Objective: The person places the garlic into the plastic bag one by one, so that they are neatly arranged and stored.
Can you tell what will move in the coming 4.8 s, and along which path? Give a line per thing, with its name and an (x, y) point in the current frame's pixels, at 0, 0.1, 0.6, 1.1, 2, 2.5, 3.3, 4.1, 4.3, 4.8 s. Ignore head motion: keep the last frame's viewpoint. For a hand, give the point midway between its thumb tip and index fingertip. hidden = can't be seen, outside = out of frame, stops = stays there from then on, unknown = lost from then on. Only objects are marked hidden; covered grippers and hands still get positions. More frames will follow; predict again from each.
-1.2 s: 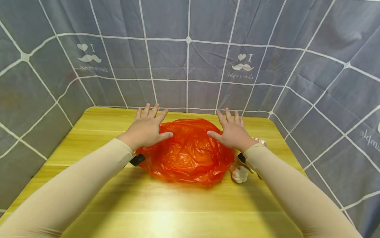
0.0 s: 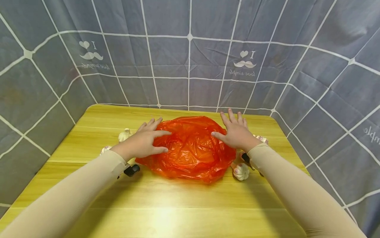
white garlic bulb: hidden hidden hidden (269, 167) (269, 167) (269, 167) (270, 169) (269, 158) (261, 150) (228, 138)
left hand: (167, 142) (167, 146) (164, 151) (160, 142) (165, 143) stops
right hand: (215, 123) (215, 123) (222, 126) (232, 129) (252, 129) (263, 135) (268, 167) (266, 159) (257, 151) (225, 139)

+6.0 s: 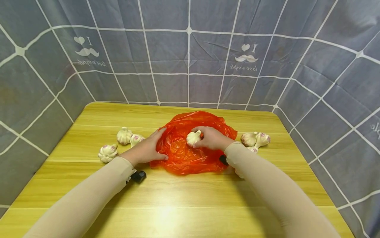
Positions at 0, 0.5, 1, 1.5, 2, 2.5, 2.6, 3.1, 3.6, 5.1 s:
white garlic bulb: (194, 139) (190, 140) (181, 143) (179, 145) stops
right hand: (190, 139) (186, 140) (178, 143) (175, 146) (175, 146) (176, 147) (176, 145) (181, 138) (188, 125) (254, 124)

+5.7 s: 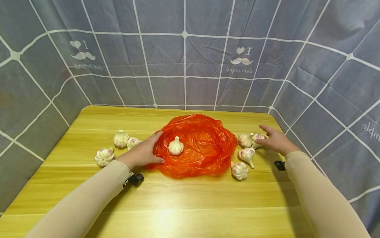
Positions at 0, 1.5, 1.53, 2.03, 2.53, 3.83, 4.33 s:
purple-streaked garlic bulb: (258, 140) (259, 140) (259, 140) (259, 140) (262, 136) (257, 124) (246, 121)
right hand: (255, 133) (254, 139) (254, 139) (255, 139) (258, 136) (252, 123) (242, 121)

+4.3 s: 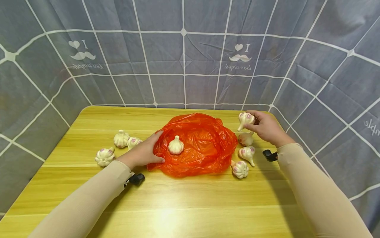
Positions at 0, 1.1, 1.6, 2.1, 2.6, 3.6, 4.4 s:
purple-streaked garlic bulb: (246, 119) (224, 122) (210, 127) (198, 138) (190, 147) (187, 154) (188, 155)
right hand: (242, 119) (220, 122) (207, 127) (194, 139) (187, 149) (184, 155) (184, 157)

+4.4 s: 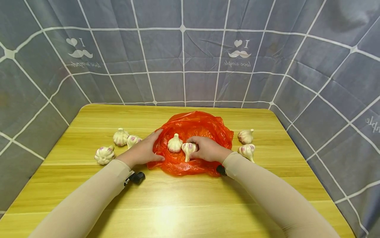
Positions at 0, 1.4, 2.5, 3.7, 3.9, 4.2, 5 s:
white garlic bulb: (245, 137) (245, 137) (245, 137) (246, 131) (246, 131) (246, 132) (247, 123)
right hand: (185, 151) (220, 116) (245, 126) (242, 132) (241, 133) (242, 132) (241, 124)

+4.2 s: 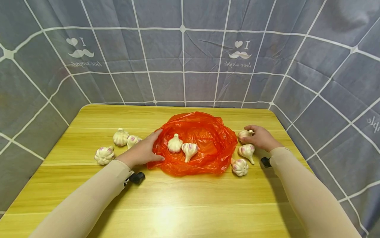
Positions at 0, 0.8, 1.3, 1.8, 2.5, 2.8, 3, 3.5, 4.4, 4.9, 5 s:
white garlic bulb: (245, 136) (245, 128) (239, 122) (224, 121) (201, 126) (195, 130) (192, 131) (189, 135) stops
right hand: (241, 134) (240, 127) (234, 121) (220, 120) (197, 126) (190, 130) (188, 131) (184, 134) (185, 135) (187, 131) (188, 129)

